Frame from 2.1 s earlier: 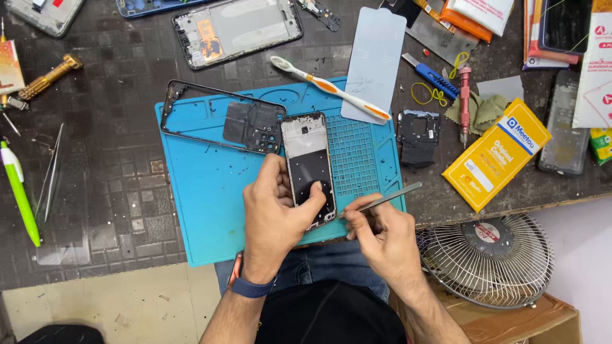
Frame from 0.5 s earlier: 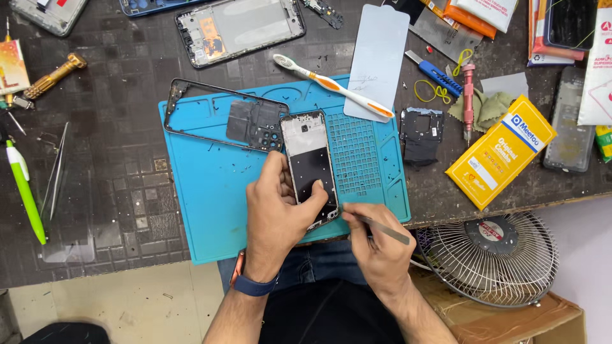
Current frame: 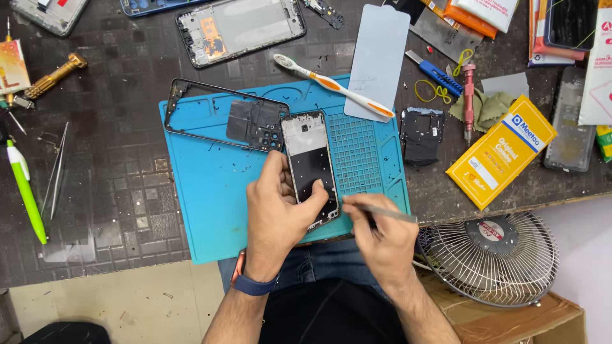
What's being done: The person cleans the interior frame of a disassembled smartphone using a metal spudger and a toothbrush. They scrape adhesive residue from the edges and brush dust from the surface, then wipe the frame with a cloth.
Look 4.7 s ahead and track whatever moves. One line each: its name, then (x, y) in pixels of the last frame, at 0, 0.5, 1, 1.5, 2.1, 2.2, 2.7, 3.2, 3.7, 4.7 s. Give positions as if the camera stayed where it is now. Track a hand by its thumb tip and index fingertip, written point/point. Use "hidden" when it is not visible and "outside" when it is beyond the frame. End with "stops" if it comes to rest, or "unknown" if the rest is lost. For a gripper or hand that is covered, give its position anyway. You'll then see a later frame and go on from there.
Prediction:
smartphone inner frame with black and silver plate: (310, 169) (314, 173) (274, 203) (269, 208) stops
flat metal tweezers (spudger): (379, 211) (392, 208) (387, 204) (371, 200) (363, 203) (360, 211) (362, 212) (360, 218) (359, 243) (355, 206)
left hand: (320, 181)/(300, 173) (322, 186)/(300, 184) (303, 203)/(292, 193) (299, 205)/(283, 195) (299, 205)/(284, 195) (299, 204)/(284, 196) stops
right hand: (350, 206)/(349, 198) (356, 215)/(353, 207) (360, 214)/(365, 201) (349, 212)/(358, 195) (343, 211)/(350, 198) (339, 213)/(345, 203) (339, 214)/(346, 205) (339, 219)/(343, 210) (337, 224)/(340, 218) (335, 216)/(339, 207)

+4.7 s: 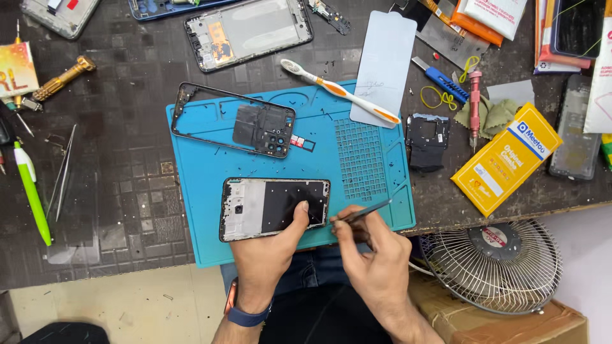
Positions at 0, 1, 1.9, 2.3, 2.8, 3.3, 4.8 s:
smartphone inner frame with black and silver plate: (274, 207) (276, 206) (274, 207) (275, 204) (274, 209) (274, 209) (276, 222)
flat metal tweezers (spudger): (361, 212) (381, 235) (371, 209) (370, 207) (372, 210) (368, 217) (379, 171)
white and orange toothbrush: (339, 91) (339, 91) (339, 91) (339, 91) (339, 91) (339, 91) (353, 74)
left hand: (305, 205)/(292, 198) (306, 206)/(291, 197) (305, 206)/(291, 199) (305, 206)/(290, 197) (304, 207)/(290, 199) (304, 206)/(288, 197) (270, 208)/(289, 176)
right hand: (342, 221)/(345, 212) (353, 224)/(359, 218) (348, 215)/(352, 207) (344, 217)/(347, 213) (345, 215)/(347, 207) (342, 217)/(343, 214) (348, 81)/(359, 55)

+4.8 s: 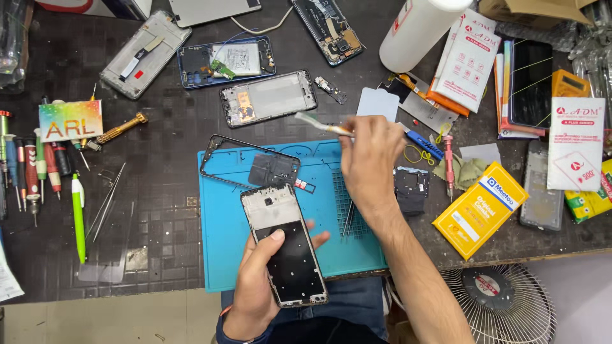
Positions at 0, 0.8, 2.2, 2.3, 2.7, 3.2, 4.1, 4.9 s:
smartphone inner frame with black and silver plate: (284, 246) (299, 226) (334, 276) (330, 283) (310, 230) (288, 235) (256, 227) (255, 239)
white and orange toothbrush: (346, 132) (351, 257) (372, 218) (369, 232) (387, 224) (354, 280) (356, 293) (355, 278)
left hand: (279, 232)/(296, 209) (297, 216)/(314, 202) (338, 270)/(350, 274) (339, 275)/(349, 273) (196, 272)/(301, 183) (193, 238)/(293, 196) (149, 239)/(251, 203) (149, 256)/(256, 218)
right hand: (343, 137)/(350, 119) (350, 271)/(334, 236) (364, 243)/(363, 216) (355, 244)/(351, 231) (379, 229)/(364, 217) (354, 289)/(335, 258) (345, 302)/(333, 272) (341, 282)/(335, 262)

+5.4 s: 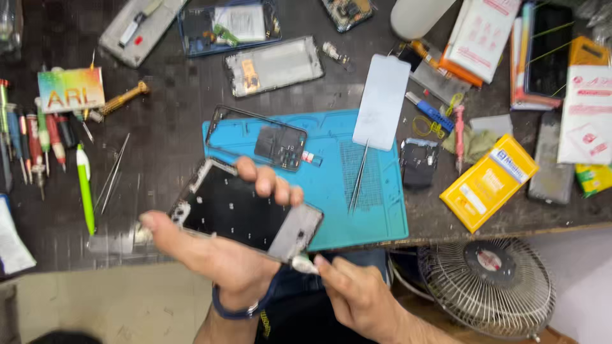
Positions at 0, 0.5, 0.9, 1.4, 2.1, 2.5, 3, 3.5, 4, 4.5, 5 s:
smartphone inner frame with black and silver plate: (247, 210) (253, 226) (282, 237) (274, 234) (287, 237) (294, 239) (297, 235) (305, 241) (287, 238) (282, 230) (282, 225)
white and orange toothbrush: (339, 282) (365, 273) (355, 247) (368, 263) (365, 266) (362, 253) (362, 254) (361, 254) (413, 298) (393, 289) (397, 280)
left hand: (142, 220)/(245, 184) (148, 223)/(250, 180) (200, 221)/(293, 195) (184, 226)/(282, 193) (203, 220)/(302, 188) (218, 229)/(312, 196) (226, 222)/(320, 201) (235, 221)/(326, 204) (196, 204)/(305, 192) (191, 208)/(292, 187) (186, 206)/(287, 180)
right hand: (340, 266)/(330, 251) (350, 262)/(346, 240) (354, 260)/(344, 232) (358, 271)/(351, 238) (357, 265)/(356, 244) (356, 262)/(343, 229) (358, 264)/(345, 234) (359, 270)/(348, 237) (396, 284)/(409, 275) (389, 296)/(374, 264) (386, 273)/(380, 248)

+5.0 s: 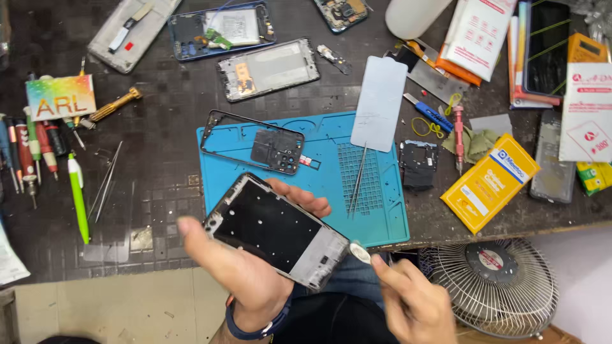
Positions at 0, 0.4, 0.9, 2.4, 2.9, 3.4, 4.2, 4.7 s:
smartphone inner frame with black and silver plate: (276, 232) (268, 233) (263, 234) (246, 226) (259, 230) (263, 233) stops
flat metal tweezers (spudger): (358, 180) (358, 180) (358, 180) (358, 180) (354, 179) (362, 198) (344, 229) (336, 218)
white and orange toothbrush: (396, 282) (390, 261) (375, 285) (404, 168) (403, 159) stops
left hand: (178, 218)/(281, 186) (166, 223)/(271, 187) (170, 210)/(274, 195) (191, 249)/(231, 197) (256, 225)/(244, 205) (264, 227)/(250, 208) (264, 223)/(252, 208) (263, 220)/(256, 208)
right hand: (385, 276)/(378, 251) (373, 258)/(380, 246) (359, 278)/(345, 263) (386, 164)/(386, 144) (352, 193)/(361, 173) (353, 210)/(354, 203) (327, 223)/(331, 217) (326, 213)/(325, 206)

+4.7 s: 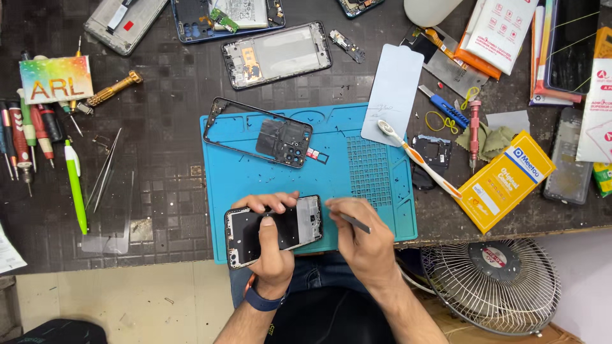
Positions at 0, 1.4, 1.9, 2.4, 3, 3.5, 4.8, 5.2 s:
smartphone inner frame with black and silver plate: (274, 230) (280, 222) (281, 218) stops
flat metal tweezers (spudger): (349, 219) (388, 234) (373, 237) (370, 241) (369, 240) (368, 238) (360, 252) (366, 248)
left hand: (271, 218)/(265, 205) (275, 214)/(275, 194) (275, 207)/(278, 192) stops
right hand: (337, 212)/(337, 206) (362, 224)/(369, 220) (350, 229)/(362, 226) (346, 229)/(360, 228) (343, 225)/(359, 225) (346, 226)/(360, 224) (337, 230)/(351, 235) (342, 230)/(357, 232)

